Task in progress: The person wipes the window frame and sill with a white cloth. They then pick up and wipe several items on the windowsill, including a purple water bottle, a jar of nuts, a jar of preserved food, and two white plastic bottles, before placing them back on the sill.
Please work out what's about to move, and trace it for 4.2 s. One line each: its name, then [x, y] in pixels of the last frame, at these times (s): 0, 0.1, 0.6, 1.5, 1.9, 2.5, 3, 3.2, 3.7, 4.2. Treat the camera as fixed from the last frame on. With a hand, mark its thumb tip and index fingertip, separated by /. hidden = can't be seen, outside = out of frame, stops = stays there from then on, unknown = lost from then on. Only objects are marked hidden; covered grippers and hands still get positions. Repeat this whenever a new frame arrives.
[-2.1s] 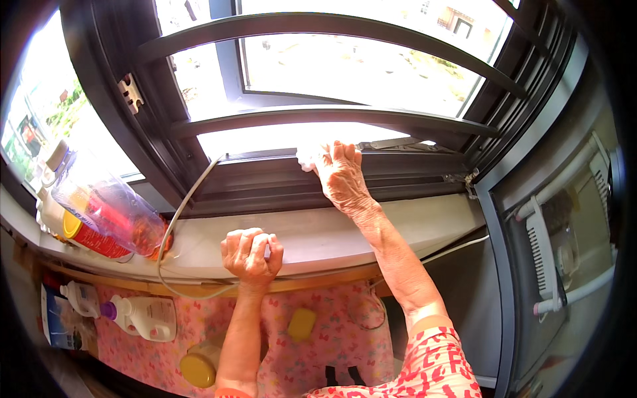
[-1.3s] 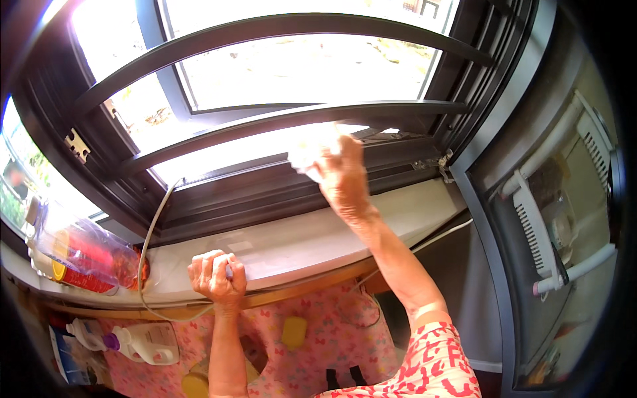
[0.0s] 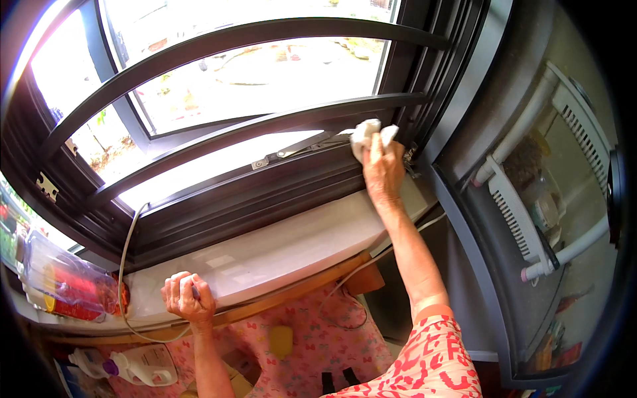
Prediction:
white cloth: [368, 136] [385, 135] [332, 155] [250, 191] [273, 200] [332, 172] [207, 212] [178, 223] [228, 149] [376, 95]
right hand: [367, 149]/[375, 133] [383, 141]/[395, 139] [336, 168]/[341, 162] [261, 193]/[249, 184] [284, 204]/[270, 198] [331, 177]/[328, 170] [211, 221]/[204, 211] [186, 234]/[179, 226] [236, 158]/[228, 143] [375, 107]/[373, 85]

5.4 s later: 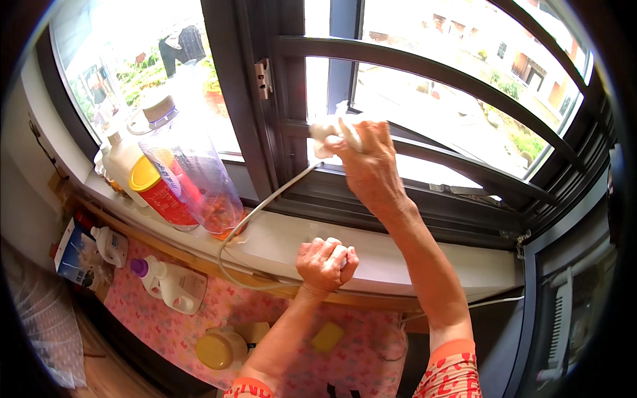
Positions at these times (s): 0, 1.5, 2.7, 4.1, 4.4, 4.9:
white cloth: [328, 132] [427, 55] [547, 120] [234, 81] [263, 176] [269, 152]
left hand: [346, 248]/[341, 256] [341, 245]/[336, 254] [342, 243]/[337, 249] [342, 263]/[333, 247] [342, 273]/[333, 258] [341, 272]/[335, 256]
right hand: [339, 154]/[330, 143] [416, 83]/[428, 48] [535, 139]/[553, 113] [260, 111]/[228, 82] [272, 186]/[273, 166] [289, 175]/[266, 155]

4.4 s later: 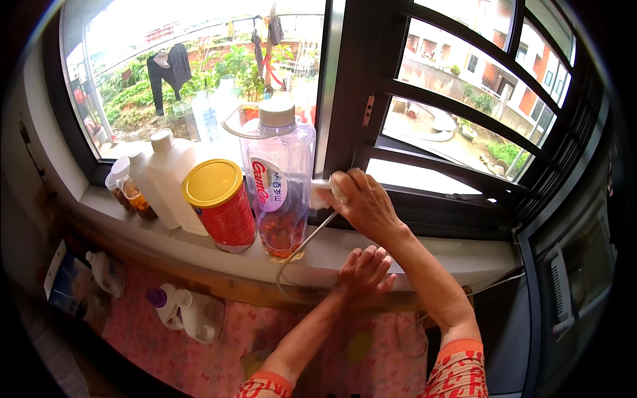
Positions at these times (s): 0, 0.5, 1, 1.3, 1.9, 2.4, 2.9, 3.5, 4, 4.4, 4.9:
white cloth: [324, 192] [342, 169] [368, 201] [356, 209] [440, 216] [495, 230] [448, 233] [435, 250] [468, 237] [458, 249] [390, 236]
white cable: [303, 246] [303, 246] [303, 246] [315, 240] [373, 238] [382, 231] [378, 231] [373, 240] [369, 231] [402, 228] [401, 234]
left hand: [392, 273]/[386, 260] [391, 272]/[386, 259] [355, 273]/[345, 261] [317, 260]/[305, 244] [378, 264]/[368, 242] [399, 257]/[376, 237] [396, 258]/[375, 242] [386, 259]/[381, 248] [384, 259]/[383, 244] [421, 265]/[406, 241] [382, 306]/[377, 287]
right hand: [334, 201]/[335, 183] [357, 190]/[342, 172] [365, 216]/[365, 194] [370, 222]/[367, 201] [445, 229]/[452, 217] [488, 237]/[490, 242] [448, 245]/[454, 240] [450, 259]/[446, 256] [467, 249]/[470, 247] [461, 259]/[460, 250] [392, 242]/[397, 236]

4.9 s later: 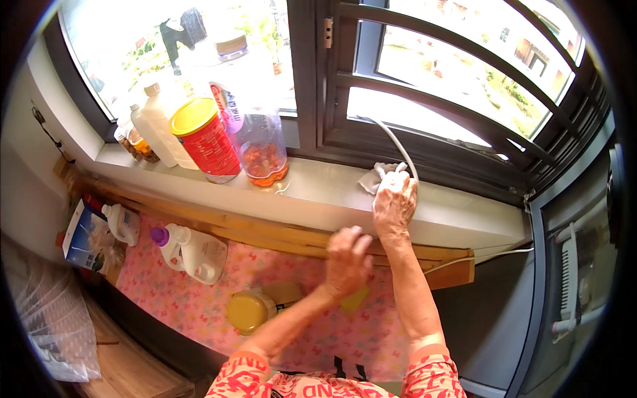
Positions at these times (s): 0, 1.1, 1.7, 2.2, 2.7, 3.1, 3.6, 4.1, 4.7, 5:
white cloth: [383, 178] [306, 196] [283, 264] [292, 304] [352, 346] [286, 353] [330, 394] [356, 395] [399, 394] outside
purple transparent water bottle: [251, 121] [254, 102] [265, 238] [287, 303] [299, 344] [262, 349] [285, 393] outside outside outside
left hand: [369, 254]/[362, 230] [293, 137]/[229, 122] [302, 291]/[267, 226] [316, 344]/[288, 282] [307, 377]/[286, 318] [287, 383]/[275, 313] outside/[295, 344] outside/[288, 352] outside/[322, 354] outside/[327, 361]
right hand: [386, 185]/[392, 179] [315, 208]/[306, 196] [292, 269]/[289, 242] [292, 324]/[284, 315] [345, 341]/[342, 326] [283, 370]/[281, 360] outside/[337, 393] outside/[360, 397] outside/[406, 387] outside

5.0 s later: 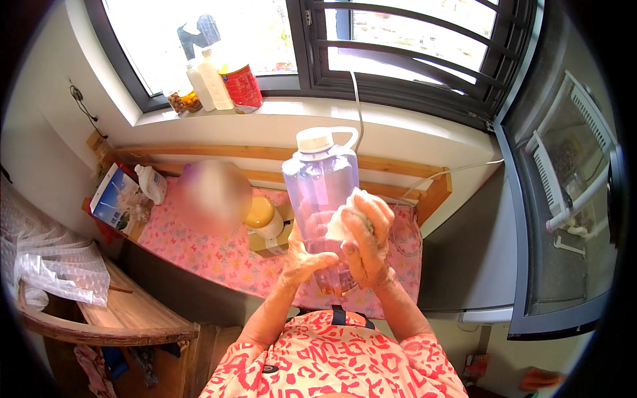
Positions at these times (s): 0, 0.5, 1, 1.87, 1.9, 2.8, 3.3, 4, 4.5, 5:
white cloth: [344, 219] [365, 168] [340, 180] [344, 216] [348, 233] [351, 234] [346, 213] [243, 168] [222, 137] [231, 163]
purple transparent water bottle: [323, 207] [336, 215] [307, 203] [306, 207] [308, 209] [282, 183] [310, 201] [238, 195] [229, 185] [218, 162]
left hand: [339, 257]/[315, 202] [345, 264]/[325, 208] [314, 252]/[310, 194] [298, 258]/[295, 194] [300, 261]/[298, 197] [287, 204]/[276, 177] [306, 232]/[297, 191] [235, 227]/[239, 183] [221, 212]/[237, 177] [211, 187]/[224, 154]
right hand: [346, 240]/[346, 212] [375, 167]/[365, 157] [340, 197]/[343, 160] [347, 208]/[330, 198] [350, 201]/[331, 191] [342, 252]/[352, 230] [352, 223]/[345, 204] [237, 168]/[244, 150] [217, 136]/[228, 125] [225, 183]/[237, 154]

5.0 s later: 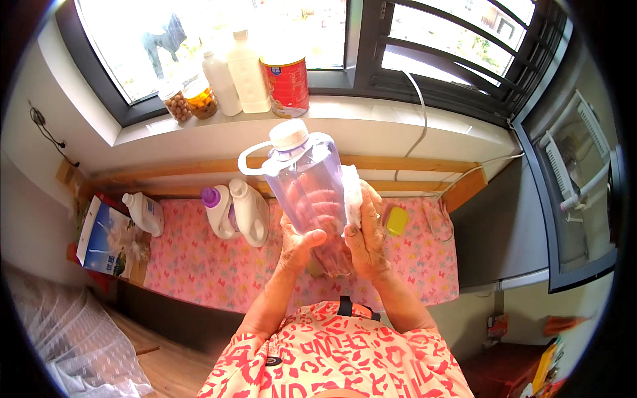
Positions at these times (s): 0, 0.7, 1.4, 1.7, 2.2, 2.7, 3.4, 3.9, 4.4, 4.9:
white cloth: [351, 196] [384, 227] [356, 201] [347, 186] [359, 222] [349, 191] [301, 200] [259, 201] [150, 138] [175, 119]
purple transparent water bottle: [312, 193] [339, 200] [294, 188] [305, 183] [285, 167] [291, 139] [280, 125] [210, 161] [144, 205] [145, 221]
left hand: [326, 232]/[304, 178] [332, 241]/[329, 183] [311, 223]/[273, 177] [330, 214]/[276, 181] [319, 190]/[258, 162] [324, 166]/[268, 134] [295, 164]/[253, 124] [230, 186]/[196, 164] [160, 216]/[140, 206] [155, 231]/[143, 223]
right hand: [347, 224]/[359, 184] [373, 207]/[373, 193] [365, 197]/[352, 195] [338, 215]/[347, 186] [360, 222]/[356, 211] [353, 198]/[350, 191] [282, 200]/[315, 169] [250, 210]/[259, 190] [154, 142]/[149, 128] [171, 129]/[175, 119]

